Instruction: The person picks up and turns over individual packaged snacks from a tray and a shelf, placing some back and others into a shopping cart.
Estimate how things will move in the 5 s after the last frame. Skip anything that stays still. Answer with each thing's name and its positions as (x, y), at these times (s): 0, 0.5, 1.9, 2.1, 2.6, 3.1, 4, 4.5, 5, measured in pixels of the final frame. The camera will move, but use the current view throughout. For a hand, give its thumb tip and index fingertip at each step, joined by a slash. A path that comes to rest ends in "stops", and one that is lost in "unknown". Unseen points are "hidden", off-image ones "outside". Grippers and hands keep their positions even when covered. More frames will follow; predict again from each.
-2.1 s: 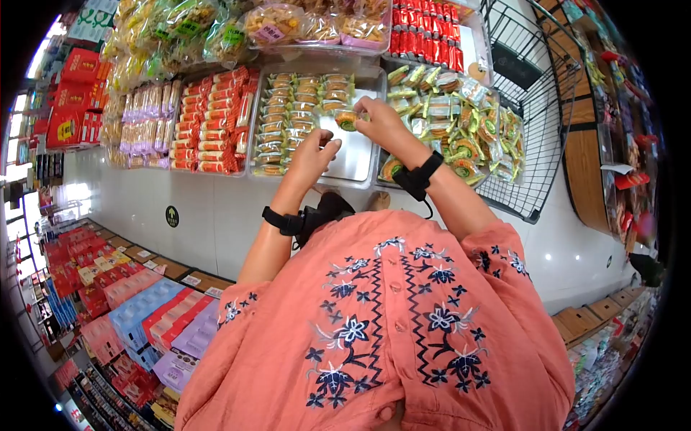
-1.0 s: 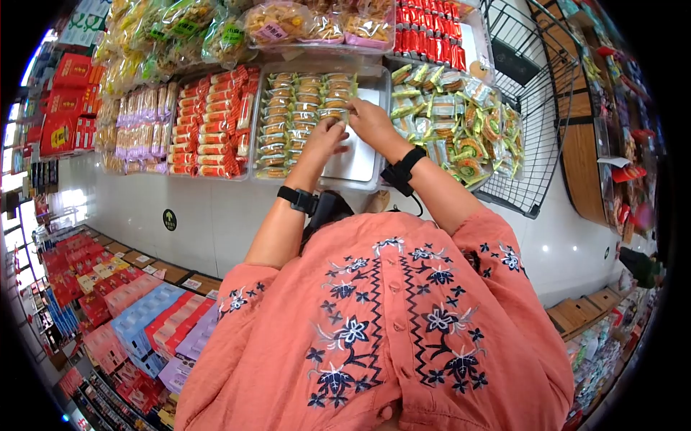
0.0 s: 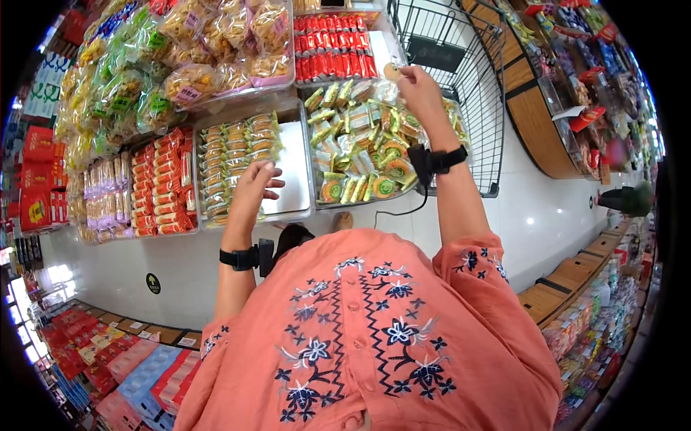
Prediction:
round cake in green-edged wrapper: hidden (408, 123) (293, 143) (293, 143) (283, 147) (275, 169) (260, 167) stops
left hand: (271, 164)/(274, 164) (276, 171)/(280, 170) (277, 154)/(297, 153) (276, 152)/(295, 149) (269, 156)/(285, 152) (265, 176)/(275, 176) (267, 174)/(273, 174) (268, 173)/(264, 172) (269, 169)/(272, 170)
right hand: (402, 76)/(402, 73) (402, 85)/(402, 94) (320, 130)/(316, 137) (317, 133)/(315, 136) (307, 140)/(307, 140) (288, 162)/(291, 163) (277, 164)/(279, 163) (273, 161)/(278, 161) (275, 162)/(276, 157)

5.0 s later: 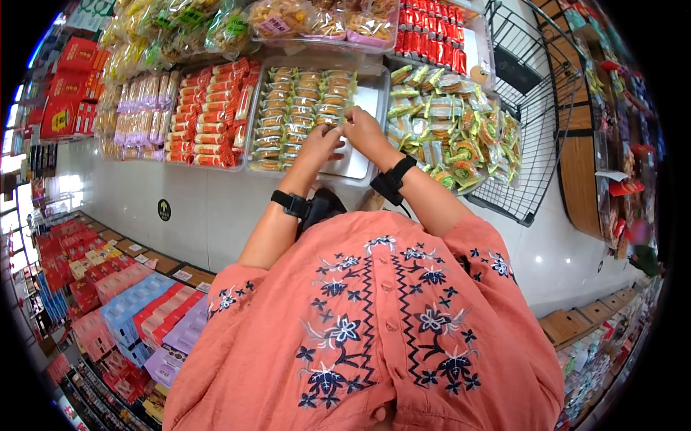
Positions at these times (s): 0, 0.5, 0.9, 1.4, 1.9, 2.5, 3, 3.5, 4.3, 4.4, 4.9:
round cake in green-edged wrapper: hidden (494, 132) (494, 132) (489, 131) (474, 113) (375, 111) (362, 119) (355, 129) (328, 133) stops
left hand: (340, 127)/(339, 129) (342, 131)/(341, 133) (351, 136)/(344, 130) (357, 141)/(346, 133) (398, 129)/(393, 107) (356, 112)/(366, 108) (344, 119)/(348, 124) (343, 129)/(351, 125) (333, 141)/(339, 142) stops
right hand: (346, 123)/(347, 117) (410, 118)/(407, 112) (485, 134)/(499, 113) (482, 136)/(490, 117) (478, 110)/(471, 89) (406, 106)/(393, 113) (388, 116)/(381, 119) (371, 126)/(370, 126) (343, 140)/(344, 128) stops

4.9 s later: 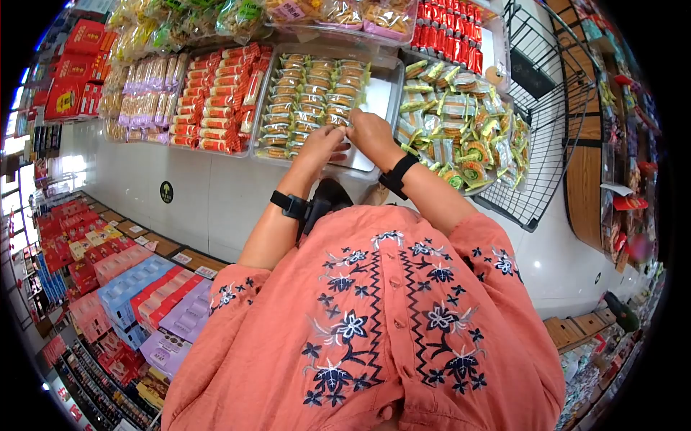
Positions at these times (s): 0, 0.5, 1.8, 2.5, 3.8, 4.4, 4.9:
round cake in green-edged wrapper: hidden hidden (517, 162) (505, 153) (382, 116) (341, 125) (343, 125)
left hand: (343, 128)/(350, 133) (345, 123)/(351, 130) (376, 133)/(376, 136) (395, 144)/(393, 146) (360, 108)/(362, 107) (332, 138)/(326, 130) (340, 137)/(342, 132)
right hand: (348, 129)/(356, 123) (346, 123)/(352, 128) (466, 118)/(462, 116) (500, 160)/(512, 145) (389, 102)/(382, 113) (374, 123)/(373, 118) (356, 145)/(355, 141)

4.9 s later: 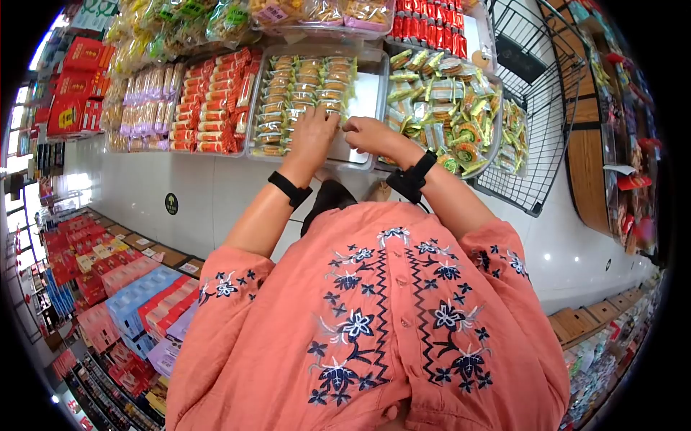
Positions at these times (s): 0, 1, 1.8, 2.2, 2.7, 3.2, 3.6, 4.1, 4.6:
round cake in green-edged wrapper: hidden hidden hidden hidden hidden (490, 132) (493, 129) (413, 119) (370, 98)
left hand: (330, 129)/(332, 124) (340, 149)/(336, 136) (340, 147)/(330, 135) (341, 147)/(330, 137) (350, 141)/(343, 136) (378, 137)/(371, 132) (374, 135)/(370, 131) (405, 114)/(405, 109) (363, 100)/(365, 98)
right hand: (346, 136)/(346, 133) (345, 125)/(340, 114) (340, 123)/(338, 119) (357, 115)/(359, 109) (475, 119)/(473, 118) (489, 144)/(487, 142) (495, 132)/(493, 129) (439, 105)/(433, 110) (383, 113)/(383, 109)

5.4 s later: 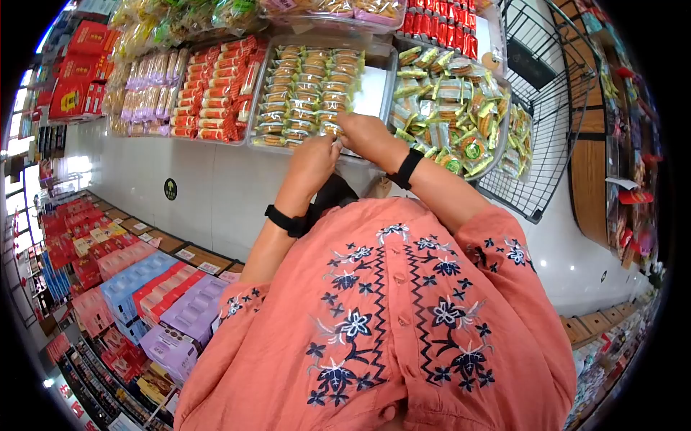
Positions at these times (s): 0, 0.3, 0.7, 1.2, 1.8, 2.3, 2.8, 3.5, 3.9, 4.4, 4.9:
round cake in green-edged wrapper: (475, 154) (475, 154) (475, 154) (475, 154) (475, 154) (473, 151) (455, 129) (331, 139) (323, 136) (323, 136) (328, 138)
left hand: (339, 145)/(334, 142) (337, 143)/(331, 141) (337, 144)/(328, 140) (342, 147)/(331, 144) (345, 151)/(333, 148) (357, 150)/(344, 145) (324, 131)/(319, 132) (319, 141)/(316, 139) (328, 150)/(325, 147) (330, 150)/(325, 144) (332, 150)/(324, 151)
right hand: (345, 134)/(346, 126) (342, 131)/(342, 124) (340, 129)/(341, 121) (348, 131)/(345, 120) (490, 154)/(498, 146) (477, 161)/(487, 145) (465, 145)/(468, 129) (344, 143)/(342, 130) (340, 138)/(341, 132) (339, 140)/(340, 132) (436, 123)/(437, 122)

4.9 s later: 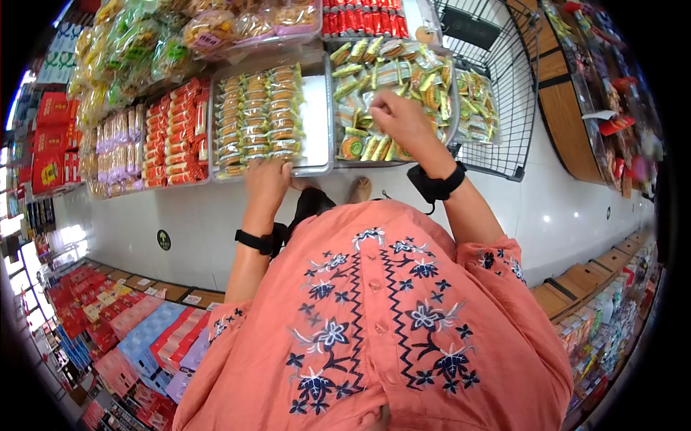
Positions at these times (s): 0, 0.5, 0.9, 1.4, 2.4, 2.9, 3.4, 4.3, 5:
round cake in green-edged wrapper: hidden (439, 92) (433, 89) (431, 102) (279, 155) (290, 165) (277, 169) stops
left hand: (287, 165)/(281, 169) (288, 165)/(284, 163) (289, 166)/(283, 167) (278, 164)/(274, 164) (280, 157)/(285, 146) (274, 158)/(272, 156) (255, 155)/(255, 149) (242, 171)/(245, 163) (252, 140)/(251, 123)
right hand: (374, 110)/(376, 109) (438, 95)/(443, 72) (429, 99)/(437, 71) (443, 95)/(449, 104) (282, 151)/(285, 135) (302, 162)/(300, 151) (293, 162)/(292, 159) (301, 151)/(304, 137) (306, 145)/(303, 138)

